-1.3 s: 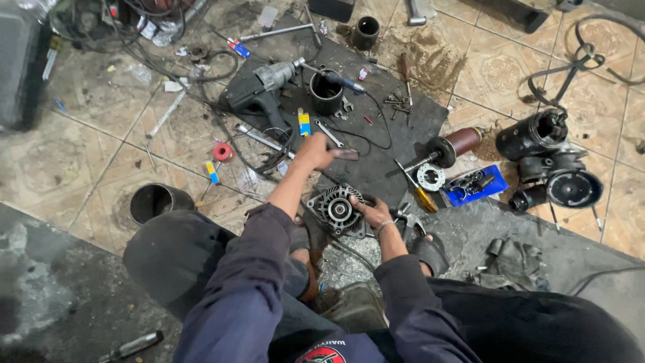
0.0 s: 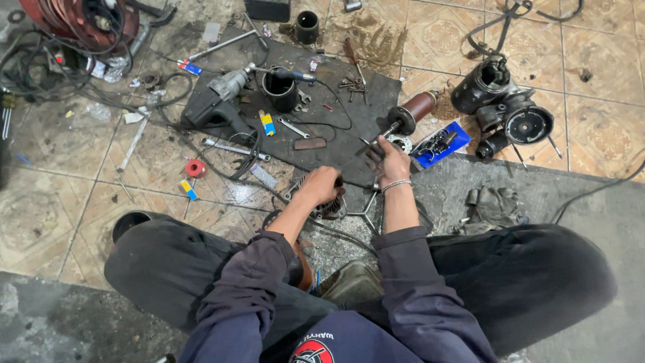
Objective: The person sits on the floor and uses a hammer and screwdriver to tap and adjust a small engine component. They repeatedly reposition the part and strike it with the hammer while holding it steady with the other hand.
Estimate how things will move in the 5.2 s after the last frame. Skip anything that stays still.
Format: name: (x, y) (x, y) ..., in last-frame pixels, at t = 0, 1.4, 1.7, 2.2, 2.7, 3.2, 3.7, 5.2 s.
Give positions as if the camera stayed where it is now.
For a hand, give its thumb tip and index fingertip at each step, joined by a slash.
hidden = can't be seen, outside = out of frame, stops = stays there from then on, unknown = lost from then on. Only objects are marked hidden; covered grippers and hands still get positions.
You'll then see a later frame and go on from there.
left hand: (337, 190)/(337, 175) (334, 196)/(337, 186) (334, 198)/(338, 189) (338, 194)/(337, 186) (339, 195)/(340, 188) (340, 194)/(337, 185) (342, 186)/(343, 178) (60, 64)/(98, 76)
right hand: (382, 139)/(380, 140) (355, 195)/(355, 201) (354, 195)/(358, 203) (355, 196)/(355, 202) (355, 194)/(357, 201) (355, 195)/(356, 199) (361, 165)/(365, 172) (215, 305)/(238, 300)

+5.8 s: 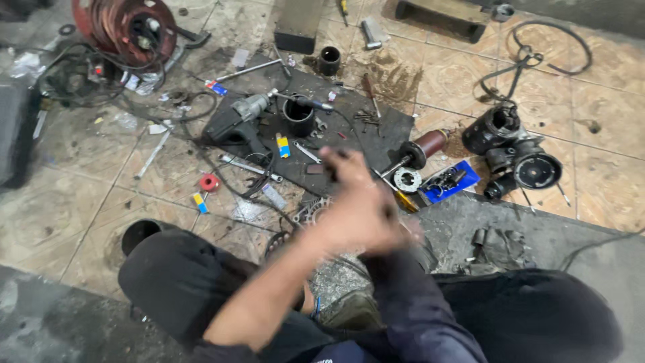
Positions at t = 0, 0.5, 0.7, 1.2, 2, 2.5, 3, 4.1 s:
left hand: (400, 228)/(386, 209) (493, 317)/(473, 308) outside/(515, 344) (488, 314)/(492, 310) (561, 332)/(538, 332) (482, 310)/(487, 297) (480, 332)/(489, 308) (321, 232)/(312, 229)
right hand: (321, 155)/(320, 155) (468, 123)/(462, 128) (503, 127)/(492, 128) (529, 122)/(508, 113) (452, 108)/(465, 113) (507, 111)/(492, 117) (498, 73)/(492, 83) (319, 217)/(326, 192)

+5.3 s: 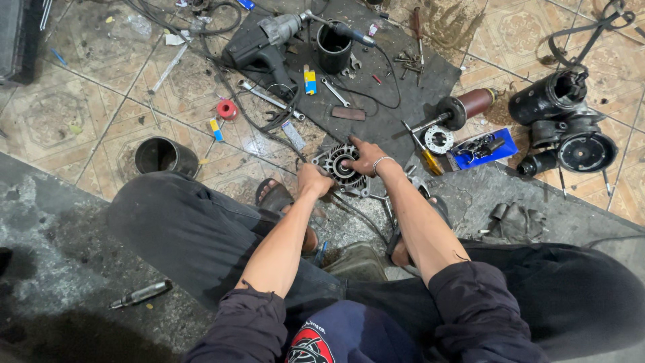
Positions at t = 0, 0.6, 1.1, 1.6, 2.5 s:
left hand: (332, 182)/(326, 178) (334, 184)/(332, 179) (343, 198)/(339, 185) (345, 200)/(328, 185) (343, 199)/(330, 189)

